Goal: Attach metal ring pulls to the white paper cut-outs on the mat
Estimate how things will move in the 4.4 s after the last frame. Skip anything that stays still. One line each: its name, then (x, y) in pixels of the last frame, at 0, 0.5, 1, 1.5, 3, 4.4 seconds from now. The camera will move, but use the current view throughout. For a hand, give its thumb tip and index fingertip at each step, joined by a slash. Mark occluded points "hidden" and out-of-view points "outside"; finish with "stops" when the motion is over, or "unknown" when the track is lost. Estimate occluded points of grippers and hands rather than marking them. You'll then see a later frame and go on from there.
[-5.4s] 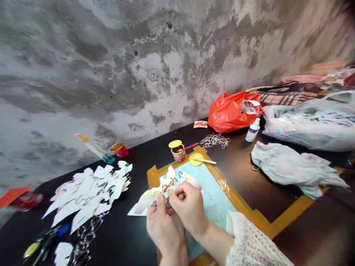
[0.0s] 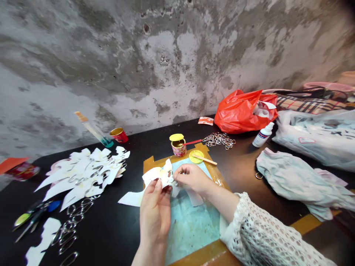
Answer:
white paper cut-out with metal rings: (171, 181) (181, 191) (205, 234) (214, 247) (210, 226) (211, 218)
left hand: (162, 180)/(160, 179) (140, 180)/(146, 175) (206, 240)/(201, 233) (211, 244)/(207, 246) (196, 242)/(200, 226) (201, 232)/(206, 222)
right hand: (174, 178)/(175, 180) (186, 186)/(187, 185) (214, 224)/(214, 224) (222, 237)/(222, 238) (214, 214)/(223, 221) (219, 210)/(216, 212)

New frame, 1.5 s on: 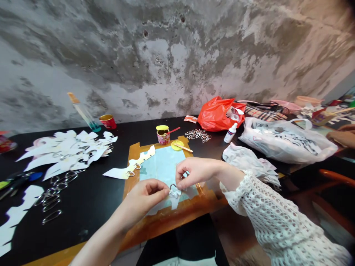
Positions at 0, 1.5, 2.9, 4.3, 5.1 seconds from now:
white paper cut-out with metal rings: (174, 194) (176, 190) (179, 187) stops
left hand: (172, 191)/(170, 195) (164, 198)/(169, 190) (169, 195)/(175, 190) (172, 194)/(178, 190) (175, 193)/(179, 187)
right hand: (181, 189)/(181, 191) (182, 184)/(187, 189) (186, 181)/(184, 183) (180, 187)/(180, 189) (181, 189)/(181, 191)

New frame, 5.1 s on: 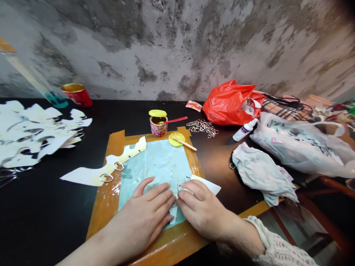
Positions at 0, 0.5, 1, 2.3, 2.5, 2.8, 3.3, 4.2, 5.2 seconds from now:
left hand: (173, 214)/(178, 203) (170, 207)/(180, 203) (163, 204)/(182, 198) (160, 225)/(169, 206) (159, 227)/(168, 205) (164, 227)/(169, 207) (168, 226)/(168, 207) (103, 181)/(102, 181) (172, 209)/(171, 211)
right hand: (181, 206)/(180, 207) (188, 201)/(181, 199) (186, 203)/(180, 205) (188, 207)/(182, 211) (188, 208)/(183, 211) (187, 209)/(182, 212) (184, 208)/(182, 212) (188, 198)/(185, 196) (181, 202)/(180, 202)

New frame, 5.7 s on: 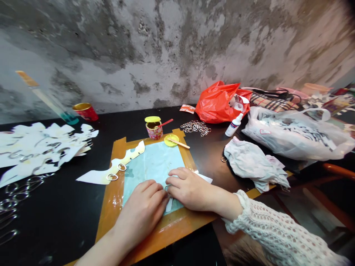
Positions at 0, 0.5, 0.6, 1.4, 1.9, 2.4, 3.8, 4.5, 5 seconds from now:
left hand: (167, 197)/(165, 201) (166, 197)/(167, 198) (166, 197)/(168, 197) (166, 197)/(167, 199) (164, 196)/(167, 197) (165, 199)/(166, 200) (164, 204)/(163, 204) (156, 207)/(162, 205) (156, 209)/(166, 202)
right hand: (170, 193)/(174, 194) (172, 190)/(170, 190) (172, 194)/(170, 188) (170, 189)/(172, 192) (172, 192)/(172, 194) (171, 189)/(174, 193) (173, 204)/(177, 204) (180, 200)/(172, 194) (167, 224)/(171, 201)

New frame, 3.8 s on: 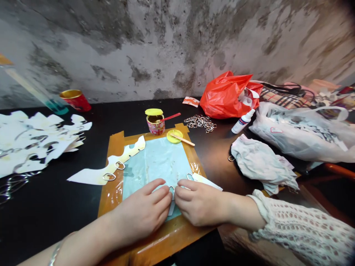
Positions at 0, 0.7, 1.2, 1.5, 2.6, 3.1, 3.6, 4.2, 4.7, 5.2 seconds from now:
white paper cut-out with metal rings: (172, 201) (172, 196) (171, 196) (172, 196) (173, 196) (176, 192) (165, 185) (127, 175) (145, 177) (158, 187)
left hand: (169, 208)/(167, 207) (160, 212)/(166, 208) (160, 213)/(171, 205) (156, 209)/(173, 200) (147, 182)/(146, 179) (160, 184)/(163, 177) (165, 193)/(167, 189) (132, 173)/(132, 164) (152, 184)/(147, 178) (163, 194)/(157, 188)
right hand: (179, 208)/(182, 207) (186, 204)/(177, 196) (173, 230)/(176, 203) (177, 218)/(177, 197) (190, 192)/(183, 185) (203, 175)/(201, 180) (181, 165)/(181, 169) (139, 145)/(137, 128) (140, 147)/(129, 147) (134, 158)/(139, 157)

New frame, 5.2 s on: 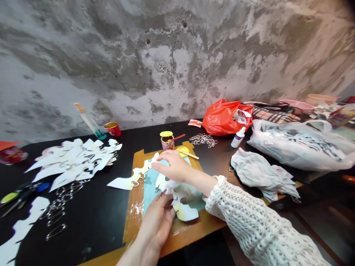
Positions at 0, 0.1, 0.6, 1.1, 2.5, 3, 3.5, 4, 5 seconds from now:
white paper cut-out with metal rings: (171, 188) (170, 190) (179, 192) (177, 201) (181, 198) (181, 197) (181, 197) (181, 197) (187, 194)
left hand: (175, 195)/(170, 190) (173, 195)/(168, 190) (182, 198)/(178, 193) (179, 232)/(181, 222) (191, 216)/(195, 202) (189, 216)/(194, 204) (189, 216)/(194, 205) (188, 215)/(193, 206) (186, 202)/(191, 199)
right hand: (155, 166)/(158, 166) (166, 172)/(170, 170) (193, 188)/(192, 192) (192, 184)/(191, 186) (192, 192)/(193, 196) (191, 196)/(192, 196) (191, 193)/(194, 196) (191, 193)/(193, 187) (195, 193)/(195, 196)

